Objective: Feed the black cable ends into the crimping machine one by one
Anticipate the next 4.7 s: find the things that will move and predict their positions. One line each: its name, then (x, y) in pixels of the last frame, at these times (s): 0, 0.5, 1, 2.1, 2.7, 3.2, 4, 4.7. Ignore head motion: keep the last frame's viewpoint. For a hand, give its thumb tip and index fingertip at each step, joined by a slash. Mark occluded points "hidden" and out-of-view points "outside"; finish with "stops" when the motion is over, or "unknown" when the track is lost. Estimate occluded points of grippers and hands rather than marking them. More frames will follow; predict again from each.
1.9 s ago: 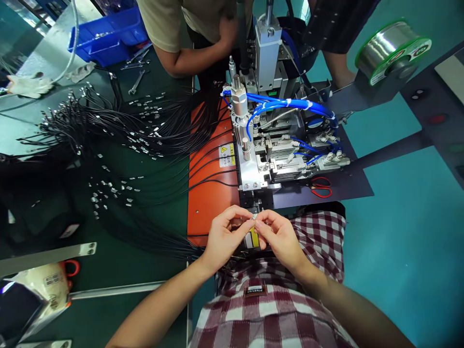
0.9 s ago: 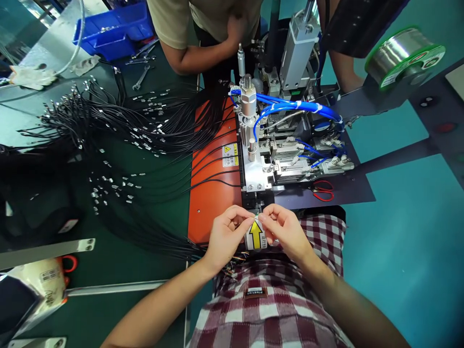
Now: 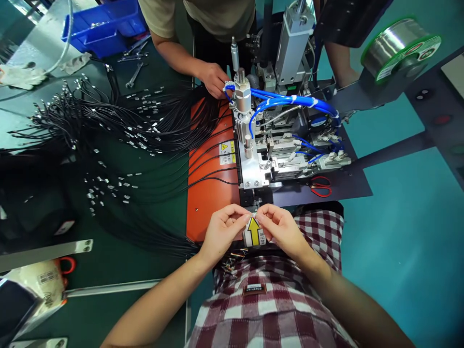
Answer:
left hand: (251, 215)/(250, 219) (253, 215)/(250, 219) (255, 224)/(252, 229) (251, 215)/(248, 218) (251, 216)/(250, 219) (251, 214)/(249, 219) (256, 221)/(253, 225) (251, 216)/(249, 218)

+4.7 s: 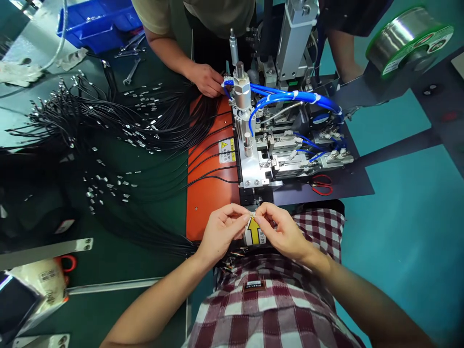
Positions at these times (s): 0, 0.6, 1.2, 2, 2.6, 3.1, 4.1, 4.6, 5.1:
black cable: (188, 242) (188, 243) (187, 243) (189, 241) (191, 220) stops
left hand: (250, 215)/(249, 217) (252, 215)/(250, 217) (250, 213)/(248, 218) (253, 213)/(249, 218) (248, 203)/(256, 201) (249, 205)/(257, 199) (250, 205)/(256, 199) (250, 206)/(255, 199) (248, 209)/(255, 200)
right hand: (256, 216)/(258, 223) (256, 217)/(256, 222) (255, 215)/(253, 213) (259, 218)/(258, 224) (263, 197)/(264, 203) stops

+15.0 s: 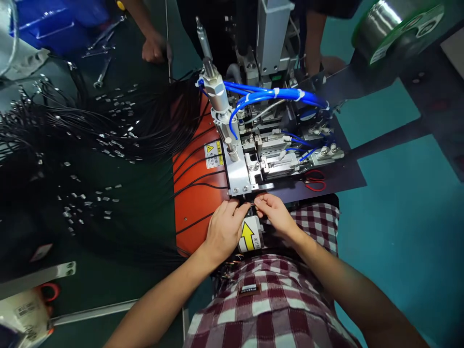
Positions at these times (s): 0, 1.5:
black cable: (177, 234) (174, 210)
left hand: (241, 214)/(248, 203) (213, 226)/(220, 207)
right hand: (254, 198)/(256, 206) (275, 198)/(270, 202)

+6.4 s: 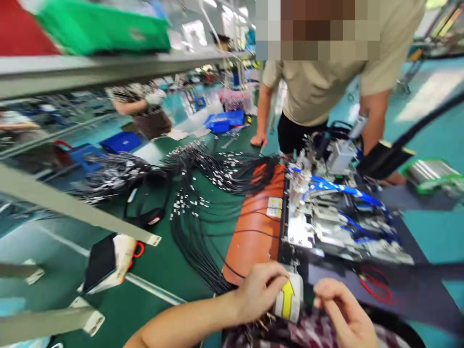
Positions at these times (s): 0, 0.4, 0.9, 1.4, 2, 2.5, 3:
black cable: (224, 261) (233, 265) (233, 271) (232, 271) (234, 269) stops
left hand: (286, 281)/(292, 286) (286, 278)/(292, 284) (288, 284)/(283, 289) (285, 284)/(283, 291) (287, 275)/(286, 282) (288, 274)/(285, 283) (288, 279)/(289, 287)
right hand: (323, 298)/(323, 302) (307, 285)/(302, 280) (302, 285)/(297, 279) (293, 286)/(293, 294) (299, 285)/(294, 271) (297, 287)/(289, 274) (295, 276)/(293, 282)

